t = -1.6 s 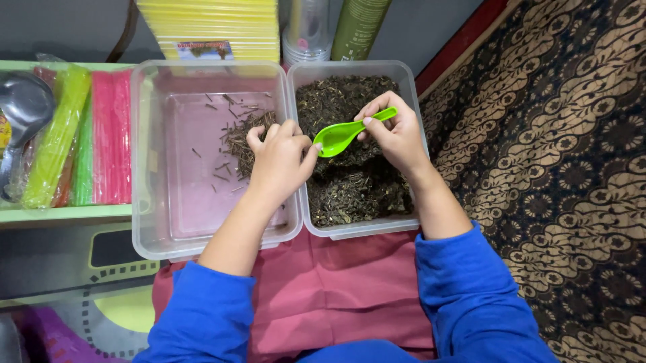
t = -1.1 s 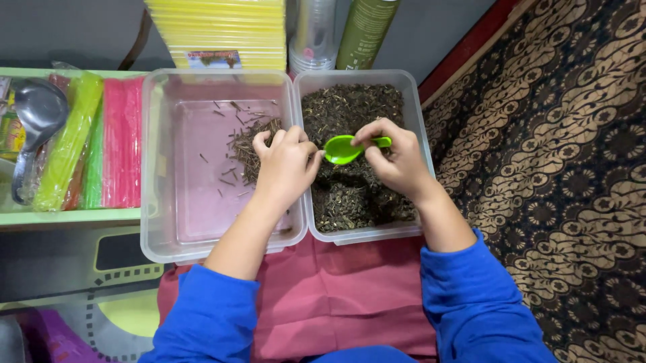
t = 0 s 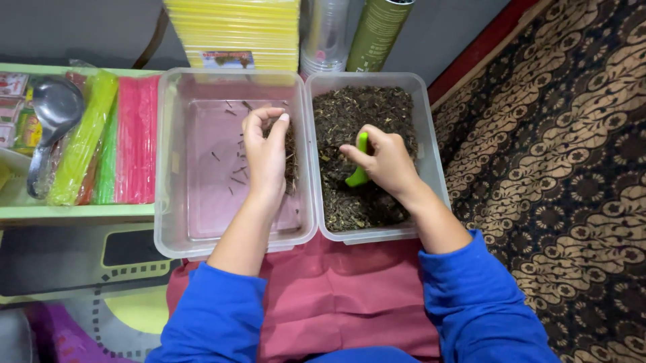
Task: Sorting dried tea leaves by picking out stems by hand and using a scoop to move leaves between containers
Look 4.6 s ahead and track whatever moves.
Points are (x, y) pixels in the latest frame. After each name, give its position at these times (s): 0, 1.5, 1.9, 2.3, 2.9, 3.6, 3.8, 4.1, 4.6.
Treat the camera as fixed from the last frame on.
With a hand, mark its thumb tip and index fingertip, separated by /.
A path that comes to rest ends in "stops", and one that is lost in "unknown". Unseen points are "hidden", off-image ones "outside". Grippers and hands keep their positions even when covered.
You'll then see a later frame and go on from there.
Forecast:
green plastic scoop: (361, 164) (359, 168) (369, 169) (369, 170) (371, 170) (391, 173) (388, 194) (364, 194) (405, 162)
left hand: (285, 121)/(281, 114) (287, 118)/(285, 113) (287, 119)/(285, 114) (287, 119)/(285, 114) (287, 120)/(286, 114) (289, 119)/(286, 114) (290, 120)/(287, 115) (292, 119)/(289, 112) (307, 126)/(304, 120)
right hand: (345, 150)/(360, 151) (347, 150)/(357, 151) (359, 145)/(366, 145) (357, 147)/(364, 149) (359, 147)/(366, 148) (376, 146)/(380, 146) (367, 170)/(370, 170) (339, 163)/(342, 155) (401, 124)/(404, 124)

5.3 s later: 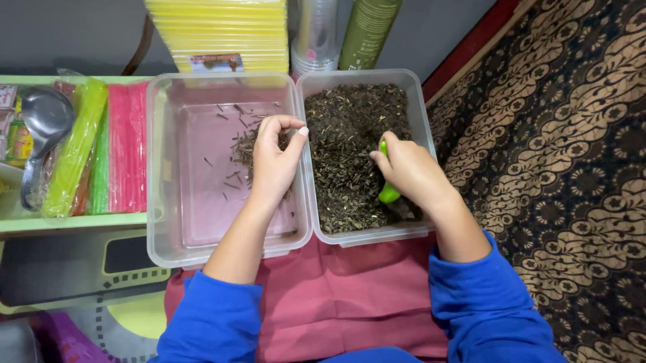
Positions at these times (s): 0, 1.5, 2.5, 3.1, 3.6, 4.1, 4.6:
green plastic scoop: (389, 182) (395, 141) (397, 113) (383, 118) (379, 123) (373, 140) (378, 136)
left hand: (305, 132)/(301, 126) (324, 157)/(323, 147) (325, 159)/(324, 149) (324, 163)/(323, 151) (325, 161)/(325, 149) (339, 162)/(328, 156) (331, 161)/(329, 162)
right hand: (375, 155)/(383, 153) (389, 143)/(391, 147) (420, 107)/(418, 103) (406, 108)/(403, 105) (405, 108)/(403, 104) (400, 124)/(401, 121) (402, 125)/(402, 123)

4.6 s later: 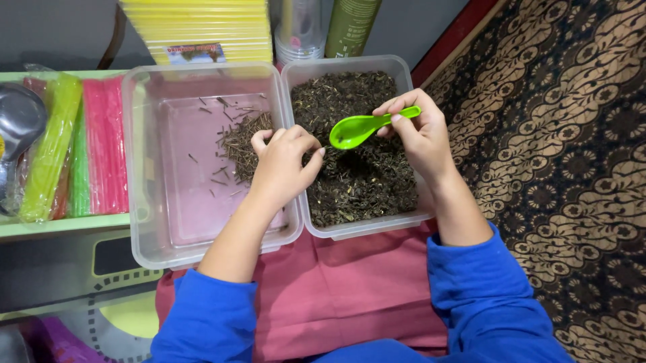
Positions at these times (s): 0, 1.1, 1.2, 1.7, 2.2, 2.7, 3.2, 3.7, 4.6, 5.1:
green plastic scoop: (367, 126) (383, 113) (384, 113) (381, 115) (381, 114) (379, 115) (376, 118) (366, 117) (351, 136) (344, 131)
left hand: (321, 153)/(318, 154) (322, 162)/(317, 162) (323, 161)/(317, 163) (320, 161)/(320, 159) (319, 160)/(319, 158) (319, 162)/(320, 158) (324, 146)/(324, 143) (259, 119)/(223, 92) (321, 148)/(312, 154) (313, 143)/(306, 147)
right hand: (392, 114)/(392, 111) (405, 105)/(397, 104) (408, 102)/(398, 99) (405, 100)/(398, 98) (404, 97)/(398, 95) (405, 98)/(399, 96) (402, 98)/(397, 96) (391, 98)/(387, 95) (376, 117)/(368, 114) (372, 121)/(358, 120)

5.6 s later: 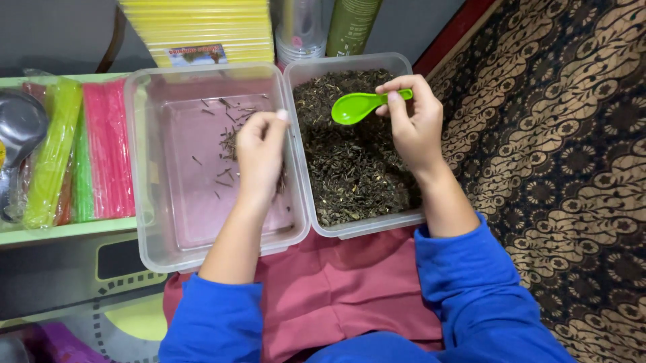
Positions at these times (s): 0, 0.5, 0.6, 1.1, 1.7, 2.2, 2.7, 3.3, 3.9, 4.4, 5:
green plastic scoop: (365, 104) (369, 88) (359, 87) (333, 116) (372, 142) (355, 164) (351, 167) (372, 105) (354, 93) (393, 124) (362, 156)
left hand: (283, 114)/(288, 121) (260, 119)/(243, 114) (261, 118)/(245, 112) (261, 118)/(244, 110) (261, 118)/(243, 109) (265, 116)/(254, 106) (278, 116)/(270, 109) (278, 116)/(273, 109) (295, 124)/(290, 120) (306, 131)/(303, 125) (315, 150)/(313, 139)
right hand: (394, 91)/(386, 88) (389, 84)/(381, 80) (381, 86)/(372, 83) (346, 126)/(334, 127) (389, 128)/(374, 139) (388, 164)/(368, 171) (369, 168)/(356, 156) (391, 121)/(384, 102) (373, 112)/(361, 91) (419, 135)/(397, 123) (374, 158)/(361, 152)

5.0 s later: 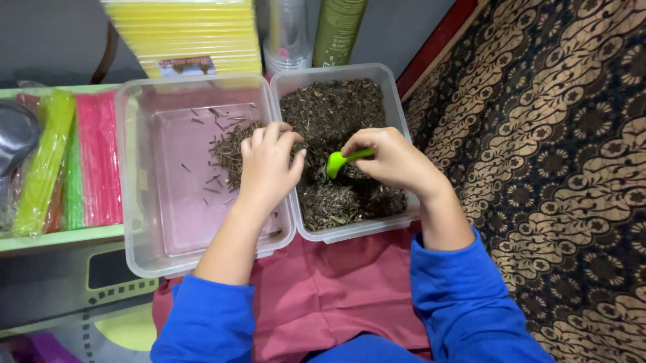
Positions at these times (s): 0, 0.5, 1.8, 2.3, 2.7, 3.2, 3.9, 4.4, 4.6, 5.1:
green plastic scoop: (345, 159) (345, 78) (346, 150) (374, 109) (370, 109) (346, 97) (358, 124) (367, 120) (360, 124) (351, 103)
left hand: (302, 155)/(300, 144) (297, 163)/(302, 142) (314, 155)/(302, 165) (279, 122)/(281, 126) (250, 125)/(232, 112) (251, 122)/(235, 110) (264, 124)/(256, 114) (287, 134)/(283, 125) (298, 145)/(298, 135) (302, 153)/(304, 139)
right hand: (357, 161)/(344, 156) (364, 78)/(358, 74) (362, 144)/(358, 137) (386, 100)/(386, 91) (379, 92)/(380, 87) (351, 108)/(348, 98) (360, 112)/(356, 116) (385, 93)/(373, 106) (385, 93)/(372, 106) (360, 112)/(355, 104)

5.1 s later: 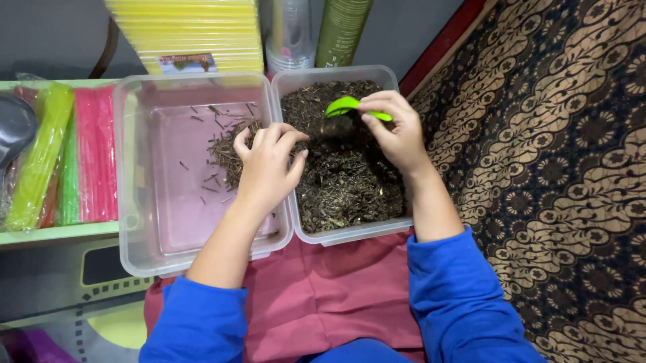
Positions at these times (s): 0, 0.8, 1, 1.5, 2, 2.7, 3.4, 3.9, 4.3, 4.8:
green plastic scoop: (353, 106) (347, 123) (339, 129) (331, 135) (334, 132) (340, 139) (339, 144) (342, 129) (381, 97) (381, 99)
left hand: (303, 155)/(305, 141) (300, 157)/(301, 145) (291, 156)/(302, 150) (291, 155)/(299, 147) (294, 153)/(298, 147) (305, 158)/(302, 146) (307, 159)/(299, 166) (306, 164)/(301, 166) (312, 169)/(308, 165) (251, 128)/(238, 117)
right hand: (362, 114)/(357, 107) (364, 112)/(357, 111) (353, 118)/(346, 120) (340, 130)/(334, 130) (349, 121)/(343, 121) (360, 116)/(352, 118) (358, 121)/(351, 126) (353, 124)/(347, 122) (379, 116)/(375, 101) (374, 118)/(373, 103)

